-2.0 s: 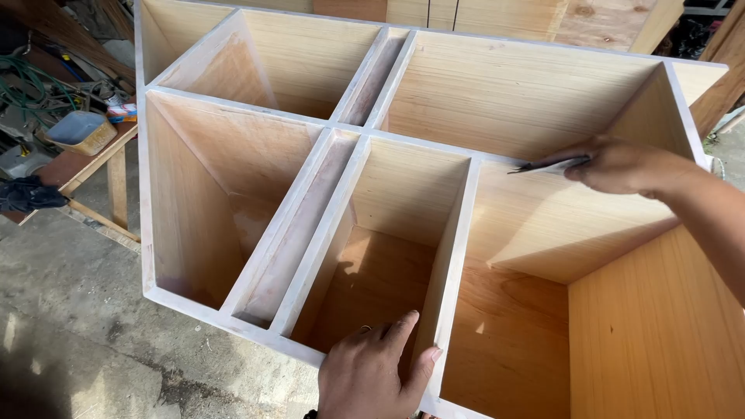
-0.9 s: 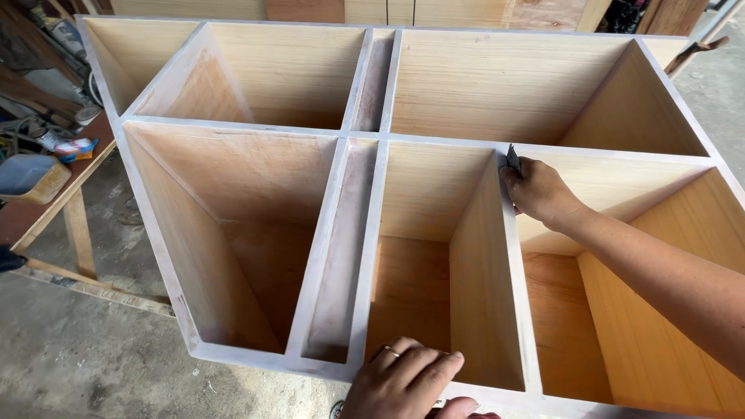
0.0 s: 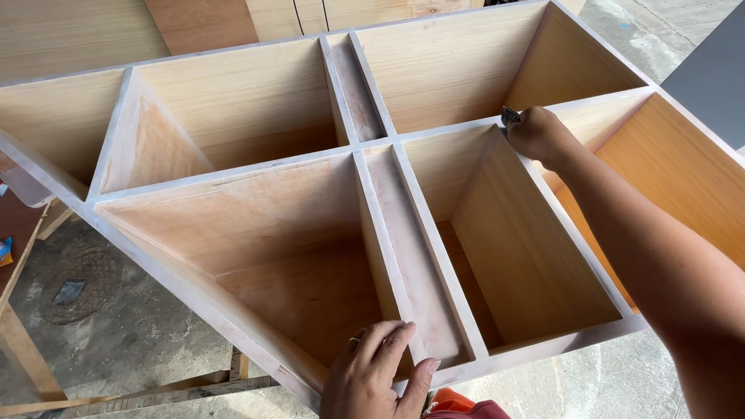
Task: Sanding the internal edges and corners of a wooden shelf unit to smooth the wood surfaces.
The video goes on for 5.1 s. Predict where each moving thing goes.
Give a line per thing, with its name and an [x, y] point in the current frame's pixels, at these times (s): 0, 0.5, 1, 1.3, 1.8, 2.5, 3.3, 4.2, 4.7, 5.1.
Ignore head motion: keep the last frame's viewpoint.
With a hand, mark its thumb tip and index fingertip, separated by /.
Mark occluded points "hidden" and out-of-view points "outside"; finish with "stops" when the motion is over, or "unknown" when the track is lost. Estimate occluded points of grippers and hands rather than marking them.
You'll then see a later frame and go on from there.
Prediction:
folded dark gray sandpaper: [510, 116] [512, 125] [513, 113] [516, 113] [486, 126] [406, 152] [412, 155] [410, 145] stops
right hand: [518, 126]/[523, 141] [511, 136]/[509, 147] [510, 116]/[514, 140] [511, 115]/[514, 140] [495, 130]/[498, 147] [408, 155]/[413, 172] [413, 155]/[425, 175] [411, 146]/[418, 165] [418, 153]/[431, 171] [416, 148]/[428, 166]

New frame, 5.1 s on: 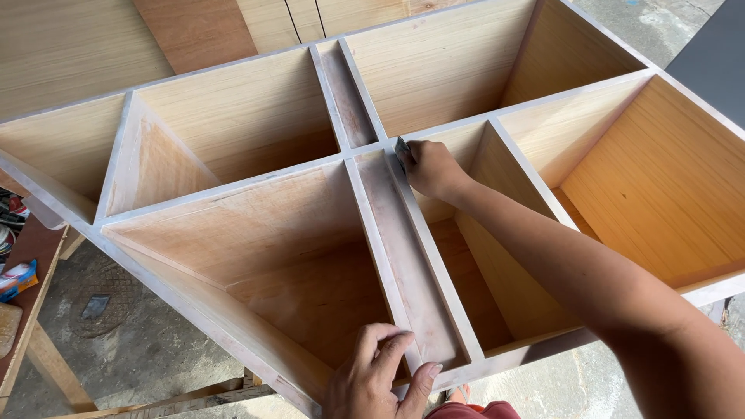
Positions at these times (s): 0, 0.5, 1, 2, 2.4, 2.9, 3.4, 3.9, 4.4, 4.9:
folded dark gray sandpaper: [403, 151] [398, 152] [403, 156] [396, 146] [396, 145] [397, 160] [392, 143] [391, 139] stops
right hand: [405, 152]/[419, 168] [408, 160]/[413, 168] [410, 156]/[420, 168] [408, 158]/[404, 167] [403, 154]/[404, 168] [406, 172]/[406, 178] [403, 152]/[400, 163] [403, 150]/[400, 156] [409, 155]/[401, 159] [411, 149]/[402, 155]

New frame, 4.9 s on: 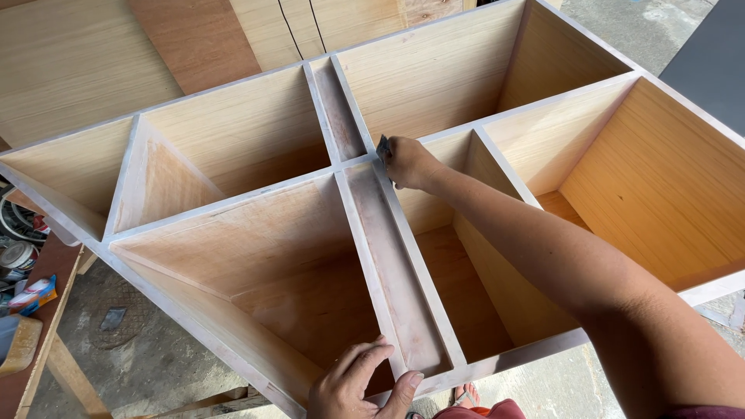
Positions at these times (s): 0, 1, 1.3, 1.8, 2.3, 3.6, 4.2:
folded dark gray sandpaper: [384, 149] [427, 129] [492, 117] [619, 33] [607, 68] [599, 87] [608, 85]
left hand: [415, 370]/[393, 349] [410, 371]/[395, 352] [405, 362]/[394, 349] [629, 345]/[613, 323] [637, 285]/[644, 276] [621, 282]/[639, 283] [619, 282]/[639, 285]
right hand: [399, 160]/[391, 166] [435, 121]/[428, 131] [504, 108]/[491, 115] [648, 27]/[646, 30] [629, 62]/[608, 68] [642, 91]/[598, 81] [645, 98]/[610, 80]

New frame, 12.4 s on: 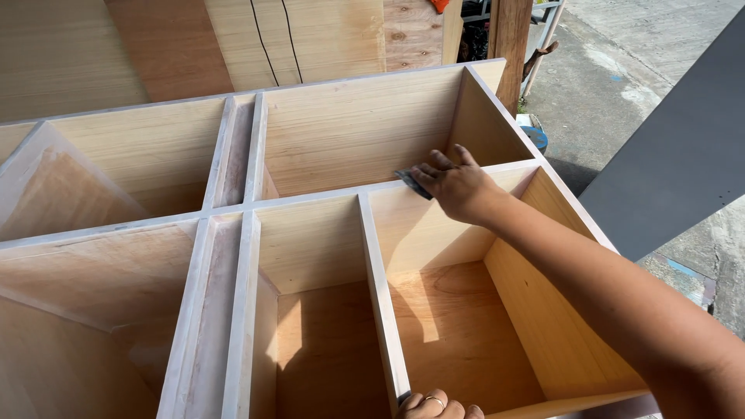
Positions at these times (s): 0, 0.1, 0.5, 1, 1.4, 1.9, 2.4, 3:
folded dark gray sandpaper: [414, 183] [469, 174] [411, 186] [371, 198] [362, 193] [347, 191] [511, 165] [317, 194]
right hand: [439, 190]/[412, 171] [503, 188]/[466, 165] [452, 202]/[409, 180] [409, 202]/[367, 192] [391, 202]/[358, 186] [372, 204]/[342, 184] [531, 178]/[513, 157] [347, 205]/[313, 196]

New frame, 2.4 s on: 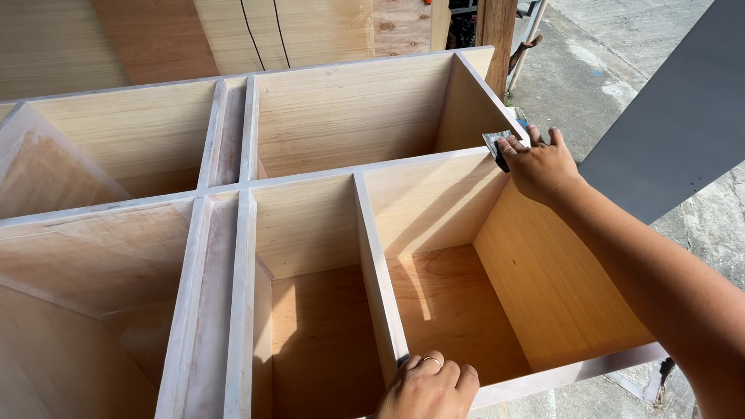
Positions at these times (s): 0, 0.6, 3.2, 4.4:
folded dark gray sandpaper: [498, 147] [311, 173] [246, 167] [248, 174]
left hand: [451, 390]/[462, 373] [467, 387]/[468, 392] unknown
right hand: [517, 159]/[500, 139] [341, 183]/[306, 176] [280, 176]/[248, 169] [267, 193]/[247, 173]

